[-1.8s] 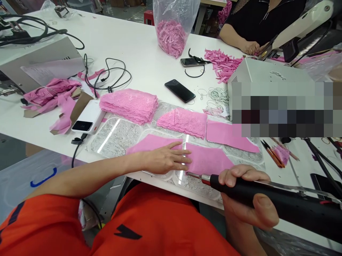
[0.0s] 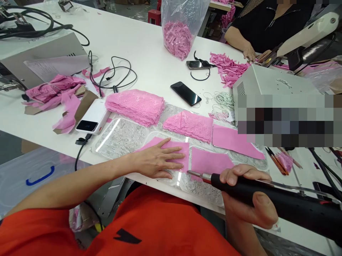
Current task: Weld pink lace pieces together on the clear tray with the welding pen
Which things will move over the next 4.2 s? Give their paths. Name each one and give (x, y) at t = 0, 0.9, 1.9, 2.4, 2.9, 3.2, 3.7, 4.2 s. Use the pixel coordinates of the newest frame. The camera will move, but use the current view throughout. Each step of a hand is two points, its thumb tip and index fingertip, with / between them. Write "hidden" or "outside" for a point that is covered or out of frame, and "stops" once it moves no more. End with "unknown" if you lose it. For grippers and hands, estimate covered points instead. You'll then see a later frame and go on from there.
black welding pen: (283, 203) (219, 178) (160, 166) (157, 165) (161, 163) (200, 144) (193, 138) (193, 139)
left hand: (171, 178)/(182, 168) (129, 156)/(145, 154) (128, 156)/(142, 155) (127, 155)/(142, 154) (126, 155)/(141, 154) (128, 156)/(141, 153) (122, 159)/(134, 158) (123, 160)/(134, 160)
right hand: (256, 192)/(247, 177) (223, 179)/(215, 165) (148, 161)/(147, 149) (146, 161)/(145, 148) (149, 157)/(148, 149) (184, 136)/(183, 130) (179, 132)/(179, 126) (178, 133)/(179, 127)

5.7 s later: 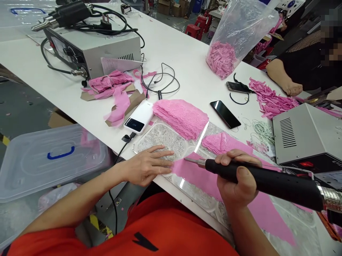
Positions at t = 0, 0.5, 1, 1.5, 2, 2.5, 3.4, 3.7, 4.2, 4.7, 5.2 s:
black welding pen: (266, 181) (258, 183) (278, 184) (279, 192) (251, 184) (276, 185) (303, 187) (297, 183) outside (328, 199) outside
left hand: (158, 171)/(174, 174) (157, 172)/(173, 175) (156, 165)/(173, 167) (159, 171)/(177, 173) (160, 172)/(174, 174) (158, 171)/(177, 172) (187, 163)/(197, 161) (186, 162)/(196, 161) stops
right hand: (238, 167)/(237, 162) (229, 168)/(228, 162) (247, 168)/(247, 162) (248, 174)/(248, 166) (223, 170)/(223, 163) (243, 170)/(244, 162) (268, 167)/(270, 163) (265, 166)/(266, 163) (301, 182)/(300, 174) (289, 177)/(288, 174) (319, 190)/(319, 184)

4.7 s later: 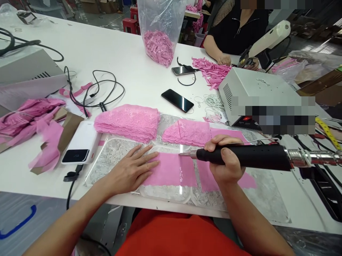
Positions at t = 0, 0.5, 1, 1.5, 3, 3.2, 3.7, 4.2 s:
black welding pen: (247, 156) (271, 156) (264, 154) (279, 165) (287, 178) (309, 172) (286, 163) (282, 161)
left hand: (150, 170)/(160, 163) (149, 170)/(160, 162) (148, 170)/(160, 162) (149, 170)/(161, 162) (148, 170)/(160, 162) (153, 173)/(167, 164) (207, 193)/(209, 179) (206, 192)/(209, 179)
right hand: (221, 149)/(221, 146) (245, 148)/(243, 143) (238, 147)/(237, 144) (249, 159)/(246, 153) (257, 172)/(251, 166) (273, 163)/(266, 157) (256, 154)/(255, 149) (251, 152)/(252, 149)

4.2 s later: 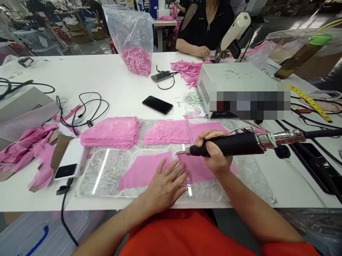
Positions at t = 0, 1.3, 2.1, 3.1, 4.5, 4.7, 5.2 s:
black welding pen: (230, 145) (291, 147) outside outside (325, 161) (319, 158) (310, 154)
left hand: (186, 187)/(189, 174) (182, 169)/(185, 159) (182, 170)/(189, 160) (184, 172)/(189, 161) stops
right hand: (206, 142)/(207, 139) (263, 140)/(262, 135) (303, 151)/(301, 146) (315, 164)/(312, 161) (285, 151)/(285, 146) (279, 148)/(279, 143) (273, 146)/(273, 143)

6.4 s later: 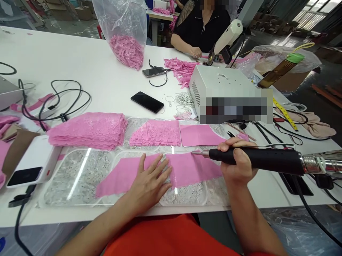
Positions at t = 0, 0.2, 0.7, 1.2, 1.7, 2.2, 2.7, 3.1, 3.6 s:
black welding pen: (259, 159) (261, 159) (248, 157) (233, 159) (230, 161) (238, 163) (238, 168) (327, 189) (331, 200)
left hand: (172, 183)/(173, 170) (172, 183)/(173, 170) (172, 184)/(172, 171) (171, 196)/(173, 189) (172, 196)/(172, 188) (173, 197)/(173, 190) (173, 196)/(175, 189) (171, 191)/(177, 183) (171, 189)/(179, 181)
right hand: (234, 150)/(236, 148) (233, 150)/(235, 147) (222, 149)/(223, 148) (207, 154)/(207, 150) (204, 158)/(203, 152) (213, 162)/(209, 155) (209, 166)/(207, 162) (291, 175)/(287, 168) (301, 183)/(298, 176)

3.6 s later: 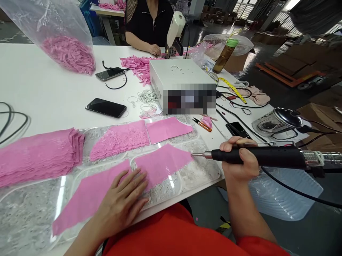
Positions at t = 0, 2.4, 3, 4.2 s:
black welding pen: (263, 156) (221, 166) stops
pink lace piece: (162, 162) (153, 165) (112, 192) (109, 191)
left hand: (144, 194)/(151, 183) (144, 144)/(149, 146) (48, 229)/(59, 220) (39, 238)/(55, 236)
right hand: (240, 151)/(238, 146) (210, 178)/(206, 174) (135, 201)/(127, 198) (125, 190)/(129, 196)

